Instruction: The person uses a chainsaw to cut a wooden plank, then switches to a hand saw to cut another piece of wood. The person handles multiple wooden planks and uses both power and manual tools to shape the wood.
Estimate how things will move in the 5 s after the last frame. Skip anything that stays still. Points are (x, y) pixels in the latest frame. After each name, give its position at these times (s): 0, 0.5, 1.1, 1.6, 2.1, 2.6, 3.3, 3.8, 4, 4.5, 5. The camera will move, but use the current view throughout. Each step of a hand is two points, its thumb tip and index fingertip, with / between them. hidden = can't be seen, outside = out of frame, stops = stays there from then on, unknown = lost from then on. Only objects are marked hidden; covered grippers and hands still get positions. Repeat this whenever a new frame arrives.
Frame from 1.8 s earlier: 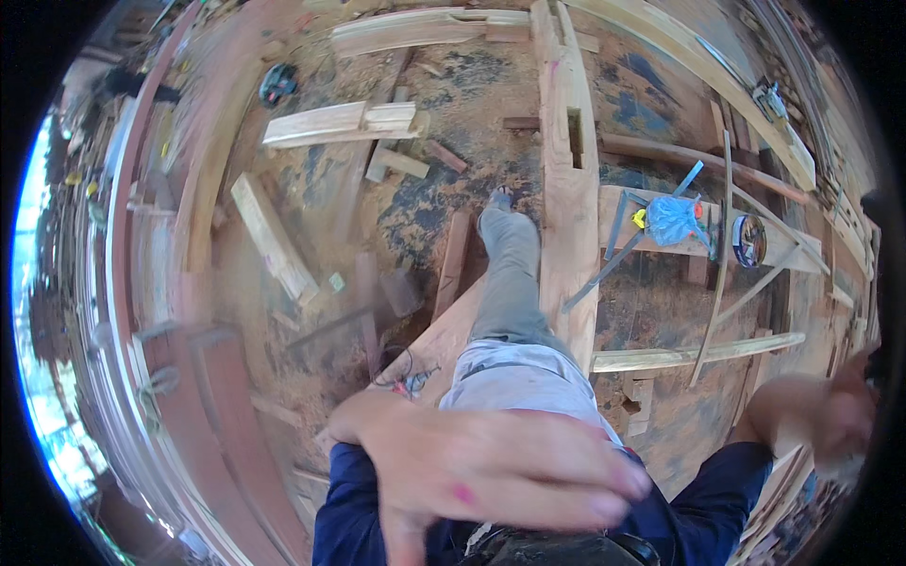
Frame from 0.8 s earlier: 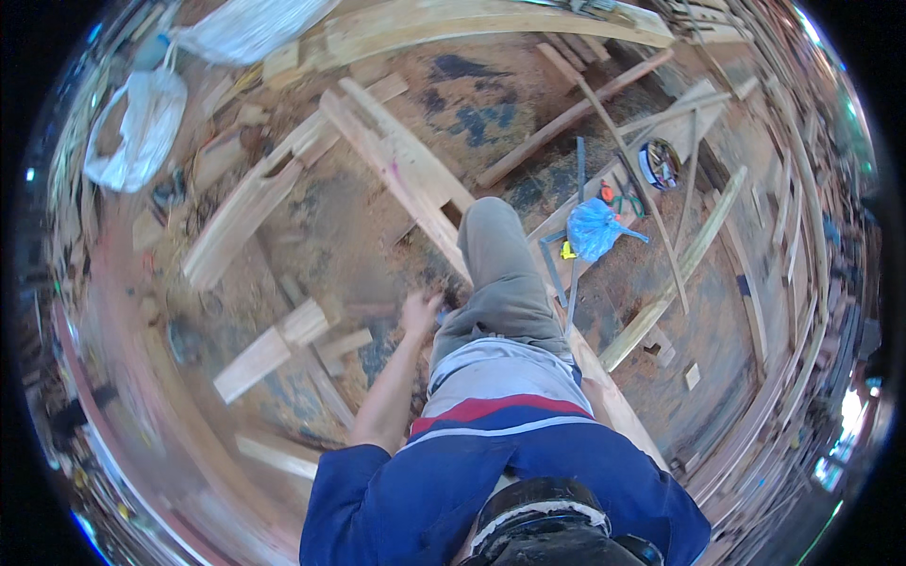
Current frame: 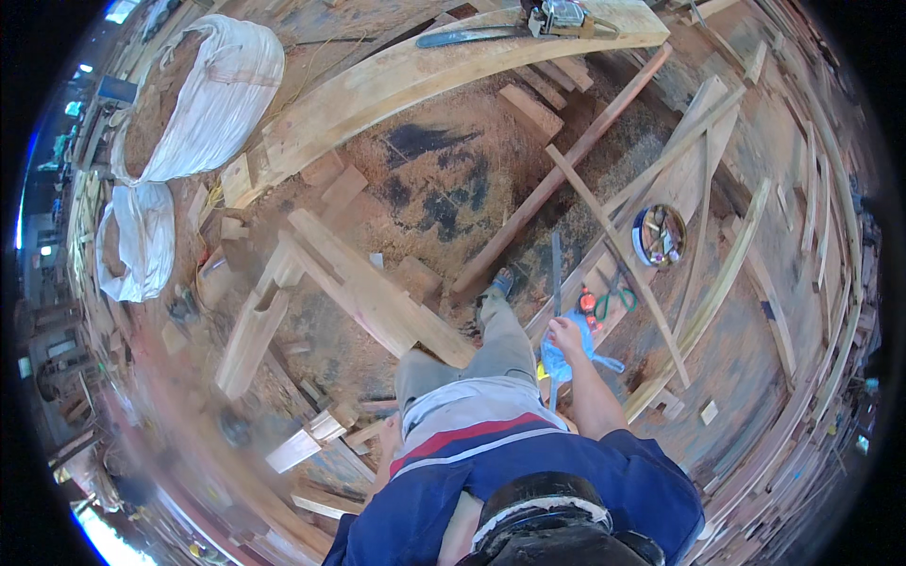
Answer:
orange and white chainsaw: (549, 20) (549, 20) (549, 20) (547, 31) (534, 22) (450, 58) (452, 49) (466, 47) (463, 46) (454, 45) (456, 41)
left hand: (397, 411)/(400, 419) (416, 296)/(420, 308) (425, 185)/(428, 196) (494, 170)/(508, 187) (481, 69)/(485, 84) (455, 12)/(462, 23) (413, 27)/(436, 41) (438, 23)/(450, 47) (438, 24)/(448, 46) (438, 24)/(439, 41) (440, 24)/(439, 39)
right hand: (552, 321)/(554, 318) (582, 219)/(583, 220) (558, 27)/(566, 35) (540, 6)/(557, 9) (534, 6)/(544, 9) (472, 39)/(472, 45) (511, 31)/(506, 28) (502, 53)/(493, 48) (477, 64)/(477, 60) (464, 49)/(472, 54) (474, 47)/(482, 47)

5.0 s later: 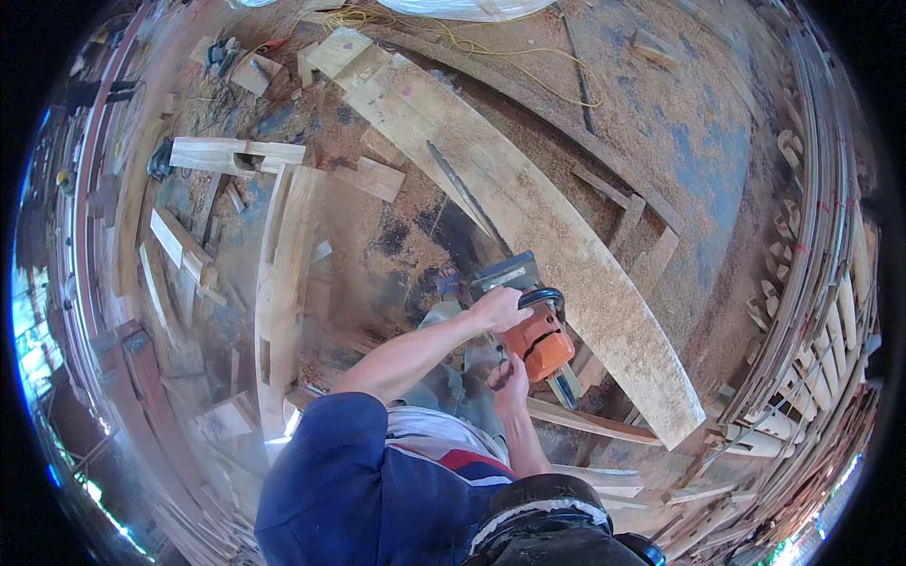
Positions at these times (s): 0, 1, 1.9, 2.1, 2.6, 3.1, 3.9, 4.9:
orange and white chainsaw: (527, 320) (522, 325) (442, 362) (425, 351) (425, 313) (422, 305) (406, 309) (404, 307)
left hand: (532, 313)/(519, 306) (514, 323)/(502, 317) (414, 347)/(418, 346) (394, 343)/(399, 342) (402, 338)/(411, 339) (401, 340)/(413, 338) (381, 341)/(391, 342) (378, 337)/(382, 336)
right hand: (513, 353)/(506, 371) (578, 388)/(593, 362) (520, 376)/(535, 365) (506, 356)/(521, 346) (512, 320)/(513, 309) (484, 327)/(478, 301) (456, 338)/(453, 315) (452, 334)/(453, 312)

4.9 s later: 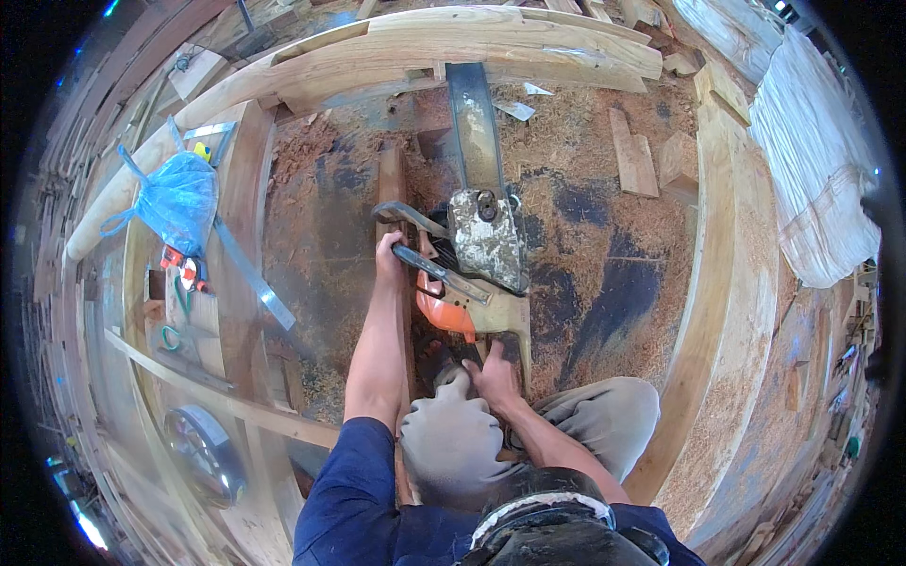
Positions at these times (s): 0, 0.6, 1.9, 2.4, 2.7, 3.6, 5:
left hand: (394, 232)/(399, 239) (396, 236)/(399, 245) (403, 249)/(406, 259) (400, 242)/(406, 256) (398, 244)/(402, 259) (392, 241)/(399, 251) (389, 243)/(399, 254)

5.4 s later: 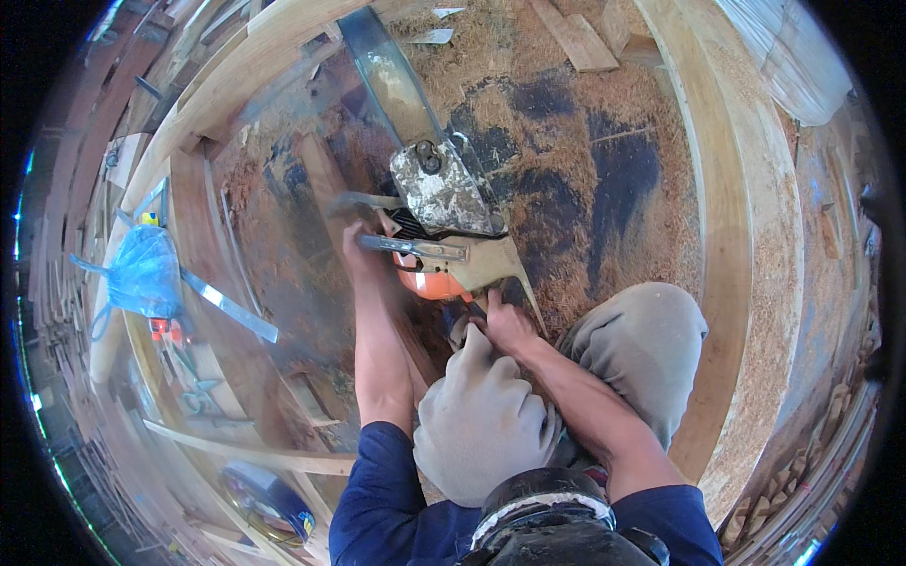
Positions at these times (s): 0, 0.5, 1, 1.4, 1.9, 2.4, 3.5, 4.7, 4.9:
orange and white chainsaw: (442, 209) (445, 209) (446, 212) (419, 243) (428, 273) (424, 286) (377, 280) (401, 296) (397, 294)
left hand: (354, 222)/(366, 231) (359, 223)/(369, 229) (356, 217)/(369, 223) (328, 209)/(344, 237) (351, 264)/(360, 264) (375, 285)/(361, 269) (360, 247)/(338, 258) (358, 254)/(364, 258) (371, 247)/(373, 257)
right hand: (470, 319)/(494, 295) (477, 317)/(501, 292) (483, 318)/(508, 292) (469, 347)/(491, 318) (487, 380)/(499, 351) (490, 392)/(501, 360) (458, 396)/(465, 374) (495, 385)/(505, 367) (492, 384)/(502, 367)

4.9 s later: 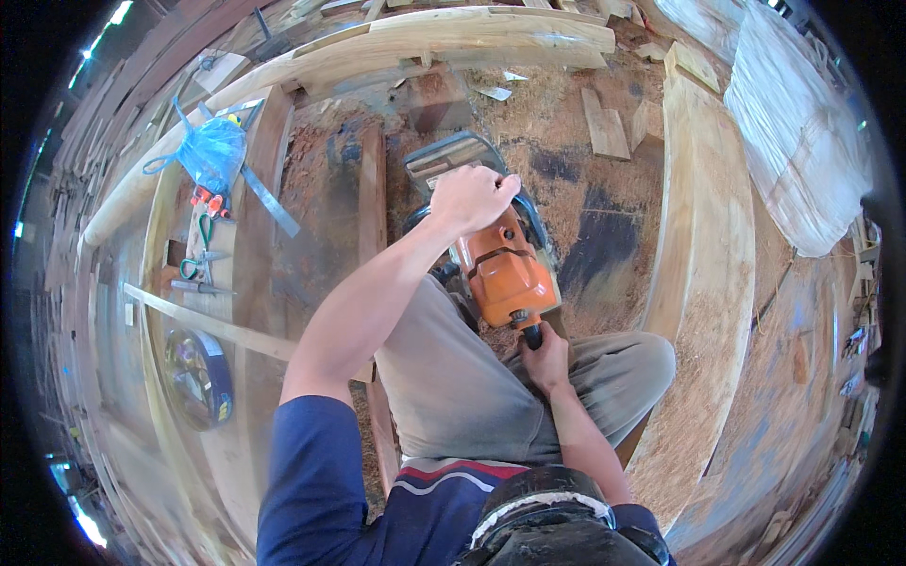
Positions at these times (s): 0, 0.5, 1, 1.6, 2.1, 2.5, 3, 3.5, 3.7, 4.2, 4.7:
orange and white chainsaw: (493, 233) (502, 238) (515, 187) (522, 198) (516, 208) (511, 210) (505, 211) stops
left hand: (514, 182)/(496, 198) (568, 189)/(543, 183) (516, 133)/(483, 144) (546, 158)/(502, 166) (537, 164)/(494, 176) (531, 169)/(487, 178) (521, 169)/(479, 180) (517, 167)/(477, 177) (514, 166)/(476, 179) (510, 162)/(473, 177) (502, 157)/(468, 168)
right hand: (522, 339)/(532, 329) (508, 340)/(511, 333) (532, 302)/(524, 304) (523, 305)/(526, 319) (525, 313)/(531, 324) (516, 320)/(518, 323) (510, 320)/(516, 333) (508, 317)/(511, 326) (508, 315)/(510, 324) (506, 312)/(507, 317) (500, 308)/(500, 313)

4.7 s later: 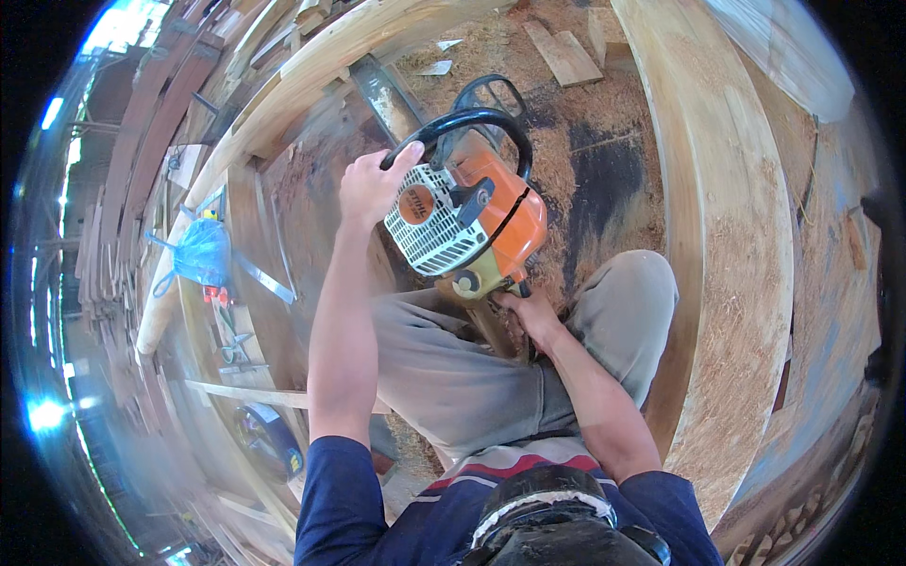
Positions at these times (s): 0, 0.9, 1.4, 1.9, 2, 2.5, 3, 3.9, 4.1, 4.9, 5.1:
orange and white chainsaw: (453, 191) (448, 190) (449, 188) (438, 184) (437, 183) (449, 185) (444, 184) (438, 189) (433, 189) (425, 176) (422, 175)
left hand: (418, 148)/(400, 171) (400, 133)/(380, 156) (389, 122)/(370, 155) (387, 121)/(369, 152) (390, 122)/(371, 151) (397, 117)/(382, 147) (360, 118)/(348, 146) (376, 141)/(367, 160) (379, 142)/(364, 156) (395, 128)/(373, 141) (397, 128)/(372, 139)
right hand: (496, 295)/(500, 299) (478, 286)/(484, 298) (467, 280)/(469, 288) (452, 275)/(453, 273) (450, 275)/(451, 273) (463, 282)/(465, 285) (479, 292)/(474, 290) (463, 291)/(465, 295) (456, 290)/(459, 299) (445, 274)/(449, 280) (446, 268)/(450, 282)

